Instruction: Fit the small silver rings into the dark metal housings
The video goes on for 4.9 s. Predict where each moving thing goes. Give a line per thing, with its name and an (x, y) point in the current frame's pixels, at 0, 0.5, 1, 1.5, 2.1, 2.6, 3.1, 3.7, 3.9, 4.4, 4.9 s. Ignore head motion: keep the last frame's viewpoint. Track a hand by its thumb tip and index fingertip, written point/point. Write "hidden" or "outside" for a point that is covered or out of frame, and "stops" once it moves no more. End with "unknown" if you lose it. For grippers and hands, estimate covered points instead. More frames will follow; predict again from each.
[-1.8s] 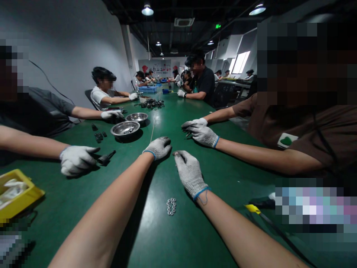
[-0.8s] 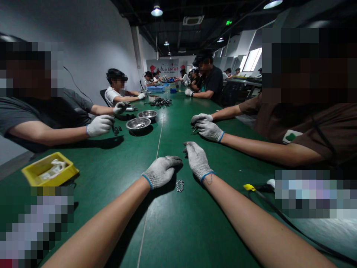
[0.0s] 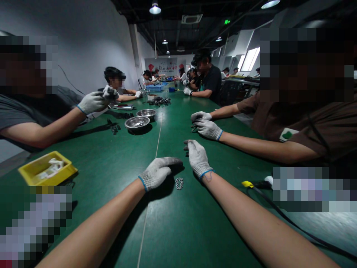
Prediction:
small bunch of silver rings: hidden (175, 165) (175, 165) (175, 166) (176, 167) (176, 168) (176, 168) (176, 169) (176, 169) (177, 172) (178, 174)
left hand: (168, 175)/(184, 165) (160, 149)/(166, 141) (152, 142)/(168, 142) (154, 143)/(171, 144) (156, 143)/(172, 143) (156, 143)/(172, 145) (156, 143)/(172, 145) (157, 144)/(176, 145) (159, 144)/(178, 146) (159, 145)/(178, 147) (159, 146)/(179, 149)
right hand: (188, 140)/(183, 144) (191, 135)/(181, 143) (191, 135)/(174, 143) (188, 136)/(170, 146) (191, 138)/(173, 145) (194, 137)/(175, 144) (194, 138)/(176, 144) (194, 139)/(175, 146) stops

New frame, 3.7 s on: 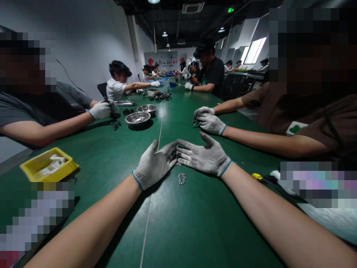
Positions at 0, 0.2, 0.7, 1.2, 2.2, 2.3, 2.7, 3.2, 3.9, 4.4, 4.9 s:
left hand: (159, 139)/(178, 140) (160, 139)/(180, 141) (160, 140)/(180, 142) stops

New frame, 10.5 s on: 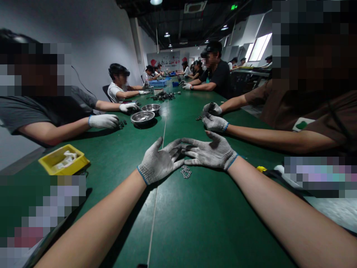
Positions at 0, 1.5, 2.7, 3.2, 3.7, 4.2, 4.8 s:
left hand: (163, 136)/(181, 140) (153, 133)/(169, 136) (196, 176)/(195, 161) (182, 177)/(185, 159) (185, 168)/(185, 163) (170, 164)/(177, 161) (179, 165)/(180, 164)
right hand: (201, 132)/(182, 139) (198, 131)/(183, 138) (191, 134)/(186, 140) (189, 172)/(186, 161) (185, 168)/(184, 164) (196, 169)/(195, 165) (190, 166)/(190, 168)

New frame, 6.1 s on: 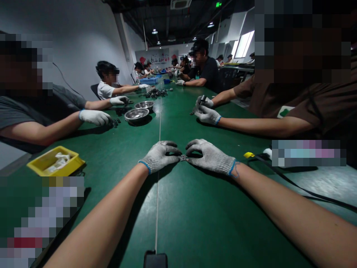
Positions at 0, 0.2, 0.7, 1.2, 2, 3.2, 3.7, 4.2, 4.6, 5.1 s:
left hand: (179, 159)/(181, 154) (179, 159)/(181, 156) (174, 158)/(177, 155) (176, 157)/(178, 155) (174, 156)/(176, 156) (174, 159)/(176, 160) (171, 158)/(176, 160) (170, 160)/(177, 161) (172, 158)/(176, 160) (166, 154)/(174, 157)

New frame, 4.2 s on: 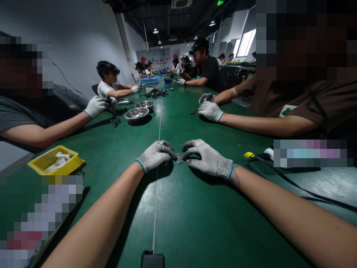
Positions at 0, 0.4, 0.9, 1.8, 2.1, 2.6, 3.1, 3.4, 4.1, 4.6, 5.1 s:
left hand: (170, 159)/(176, 160) (171, 158)/(175, 160) (166, 154)/(173, 156) (172, 156)/(176, 159) (171, 155)/(176, 158) (170, 155)/(176, 158) (170, 156)/(175, 159) (171, 156)/(175, 158) (170, 156)/(176, 158) (168, 152)/(175, 151) (171, 154)/(176, 153)
right hand: (187, 161)/(182, 161) (186, 162)/(182, 160) (187, 157)/(184, 156) (186, 161)/(182, 157) (185, 160)/(182, 156) (185, 161)/(181, 156) (185, 161)/(181, 157) (185, 162)/(181, 158) (185, 162)/(181, 158) (187, 156)/(183, 152) (184, 161)/(180, 152)

